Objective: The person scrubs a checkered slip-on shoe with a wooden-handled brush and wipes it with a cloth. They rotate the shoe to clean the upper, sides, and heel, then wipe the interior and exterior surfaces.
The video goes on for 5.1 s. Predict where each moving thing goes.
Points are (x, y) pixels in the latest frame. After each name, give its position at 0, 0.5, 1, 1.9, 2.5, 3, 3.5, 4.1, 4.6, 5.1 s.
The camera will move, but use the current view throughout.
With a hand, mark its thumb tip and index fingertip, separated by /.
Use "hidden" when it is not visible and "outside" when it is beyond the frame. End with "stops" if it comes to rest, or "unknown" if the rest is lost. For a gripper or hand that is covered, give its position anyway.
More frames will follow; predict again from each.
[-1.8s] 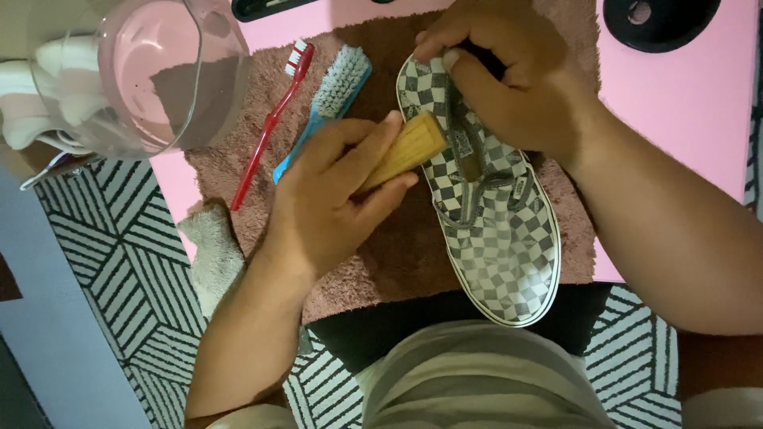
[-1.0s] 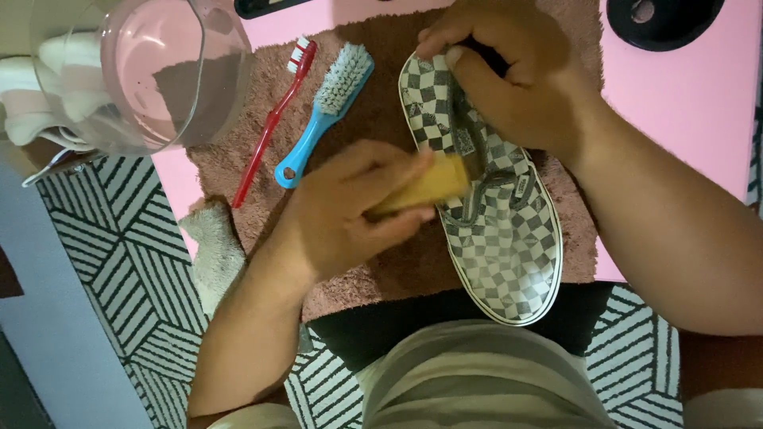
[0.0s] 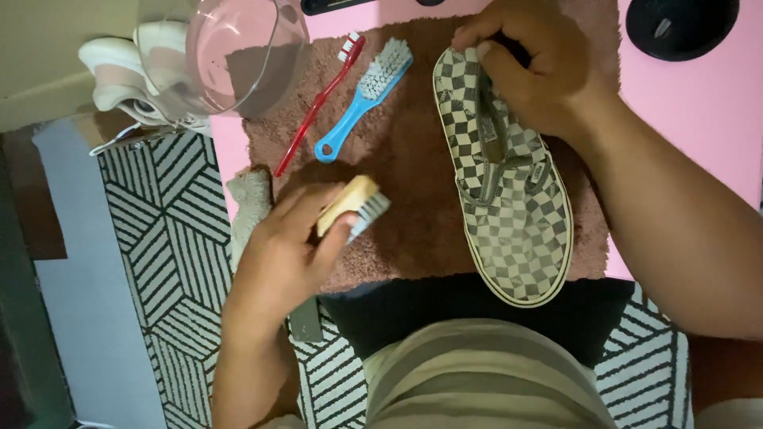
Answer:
wooden-handled brush: (348, 211) (336, 199) stops
small grey cloth: (248, 212) (248, 212) (259, 197) (469, 86) (461, 143) (449, 182) (469, 194) (305, 271) (225, 236) (241, 179)
left hand: (348, 221)/(340, 189) (332, 203)/(320, 174) (274, 207)/(247, 177) (452, 131)/(459, 77) (452, 177)/(465, 142) (432, 183)/(447, 148) (455, 224)/(459, 190) (288, 262)/(272, 217) (218, 233)/(210, 204) (273, 211)/(234, 175)
right hand: (486, 43)/(460, 40) (488, 41)/(461, 40) (488, 43)/(461, 42) (489, 45)/(463, 44) (491, 43)/(463, 43) (494, 42)/(461, 44) (491, 43)/(460, 46) (486, 44)/(478, 36) (497, 180)/(551, 178) (507, 188)/(575, 163)

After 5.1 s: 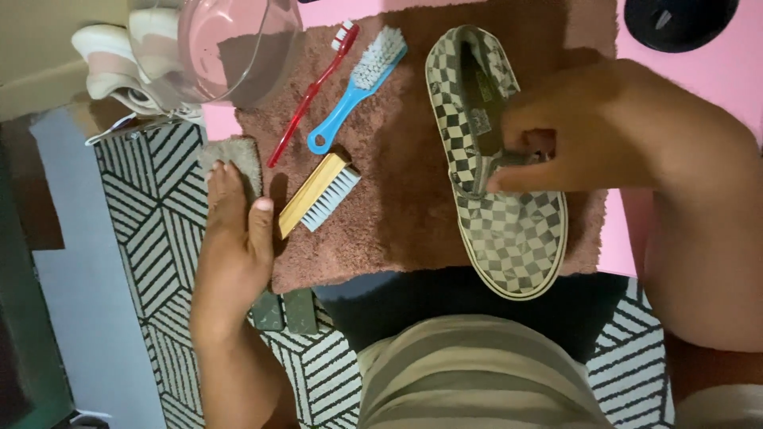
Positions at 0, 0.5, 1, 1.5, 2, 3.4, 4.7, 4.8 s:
checkered slip-on shoe: (495, 168) (499, 168) (496, 168) (495, 139) (494, 136) (497, 139) (496, 116) (495, 114)
wooden-handled brush: (318, 195) (332, 191) (331, 195) (361, 197) (448, 191) (433, 161) (444, 125) (451, 133)
small grey cloth: (232, 169) (230, 191) stops
left hand: (265, 202)/(227, 165) (341, 219)/(301, 180) (336, 216)/(302, 193) (353, 215)/(344, 176) (451, 216)/(441, 190) (419, 187)/(412, 153) (430, 152)/(425, 126) (433, 154)/(433, 144)
right hand: (500, 181)/(568, 156) (496, 155)/(585, 151) (474, 196)/(496, 144) (457, 134)/(477, 127) (461, 125)/(485, 134) (449, 133)/(470, 137) (475, 111)/(471, 116) (483, 105)/(478, 111)

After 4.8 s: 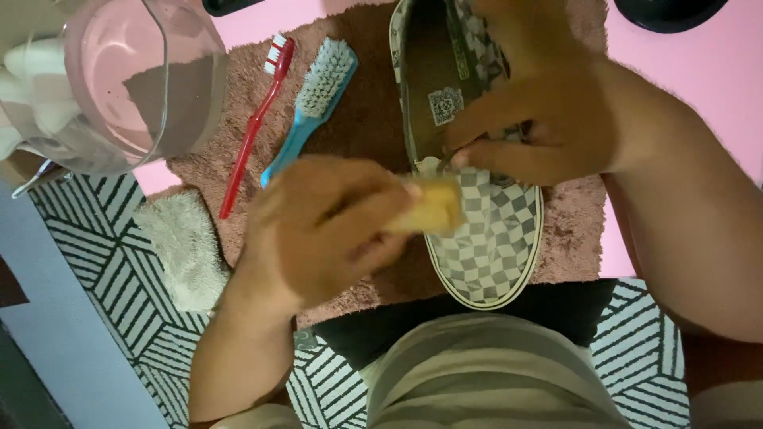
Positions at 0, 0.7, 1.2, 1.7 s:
wooden-handled brush: (423, 207) (439, 230) (431, 225) (432, 228)
left hand: (406, 203)/(403, 201) (426, 231)/(425, 219) (418, 222)/(419, 213) (420, 228)/(423, 214)
right hand: (457, 144)/(451, 150) (440, 150)/(439, 149) (454, 147)/(443, 148) (456, 146)/(451, 147)

